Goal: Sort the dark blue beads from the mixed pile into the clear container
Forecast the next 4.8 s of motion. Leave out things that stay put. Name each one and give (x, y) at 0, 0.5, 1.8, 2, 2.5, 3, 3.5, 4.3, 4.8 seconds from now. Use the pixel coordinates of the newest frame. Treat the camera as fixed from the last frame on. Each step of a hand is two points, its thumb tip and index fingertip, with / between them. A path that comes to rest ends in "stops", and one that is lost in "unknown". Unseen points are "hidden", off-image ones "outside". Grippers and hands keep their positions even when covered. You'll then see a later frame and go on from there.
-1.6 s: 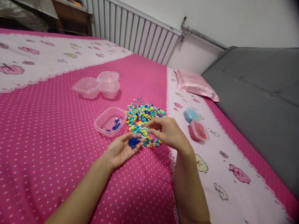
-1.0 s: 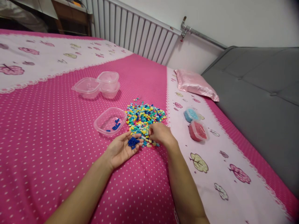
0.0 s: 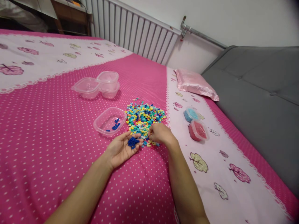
handful of dark blue beads: (133, 143) (133, 143) (130, 141) stops
left hand: (132, 133)/(139, 135) (132, 133)/(139, 135) (130, 133)/(136, 135) (129, 133)/(133, 135) (129, 134)/(132, 135) (130, 134)/(133, 134) stops
right hand: (152, 138)/(150, 138) (150, 141)/(151, 139) (146, 142)/(139, 134) (139, 146)/(133, 139) (156, 129)/(152, 125) (158, 127)/(155, 125) (147, 136)/(144, 133) (148, 129)/(147, 128) (148, 119)/(147, 119)

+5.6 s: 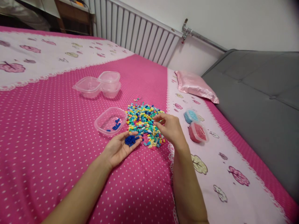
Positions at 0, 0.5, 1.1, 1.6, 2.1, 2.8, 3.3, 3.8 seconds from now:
right hand: (155, 124)/(153, 121) (151, 136)/(150, 132) (151, 123)/(151, 120) (148, 122)/(147, 120) (146, 123)/(144, 121) (145, 141)/(142, 140) (147, 140)/(144, 140) (143, 140)/(143, 136)

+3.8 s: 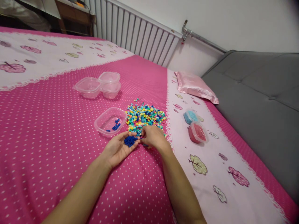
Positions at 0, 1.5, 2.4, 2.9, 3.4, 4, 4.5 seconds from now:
handful of dark blue beads: (130, 141) (130, 140) (130, 141) (131, 141) (130, 141) (142, 164) (141, 164)
left hand: (130, 134)/(134, 134) (130, 135)/(133, 133) (130, 135)/(133, 132) (130, 135)/(133, 133) (129, 134)/(133, 132) (150, 154)/(151, 162) (150, 155)/(150, 163)
right hand: (142, 140)/(143, 136) (146, 125)/(142, 123) (146, 138)/(144, 136) (145, 125)/(142, 122) (139, 127)/(136, 120) (132, 136)/(126, 133) (127, 137)/(124, 136)

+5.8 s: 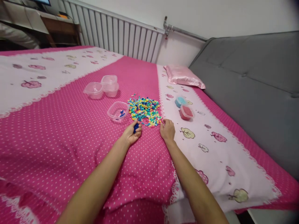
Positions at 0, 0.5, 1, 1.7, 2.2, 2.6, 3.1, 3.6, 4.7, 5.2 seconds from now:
handful of dark blue beads: (136, 128) (112, 106) (116, 106) (120, 113) stops
left hand: (138, 122)/(138, 123) (115, 100)/(114, 103) (114, 95)/(119, 97) (123, 96)/(123, 94) (117, 124)/(105, 109) (117, 123)/(106, 111) (115, 121)/(108, 115) stops
right hand: (162, 123)/(163, 120) (164, 124)/(163, 121) (164, 124)/(163, 122) (164, 124)/(162, 123) (163, 124)/(162, 121) (149, 129)/(148, 121) (147, 125)/(146, 118) (149, 119)/(149, 115) (147, 120)/(148, 115) (149, 119)/(152, 113)

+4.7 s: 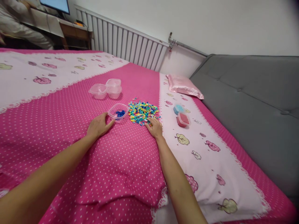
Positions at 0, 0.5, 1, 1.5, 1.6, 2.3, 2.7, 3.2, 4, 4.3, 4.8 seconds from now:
right hand: (145, 123)/(147, 119) (147, 122)/(151, 117) (149, 123)/(149, 122) (161, 120)/(159, 118) (164, 120)/(161, 118) (153, 120)/(154, 116) (150, 121)/(151, 117) (154, 120)/(151, 121) (149, 121)/(152, 117) (147, 122)/(149, 118) (144, 123)/(147, 117)

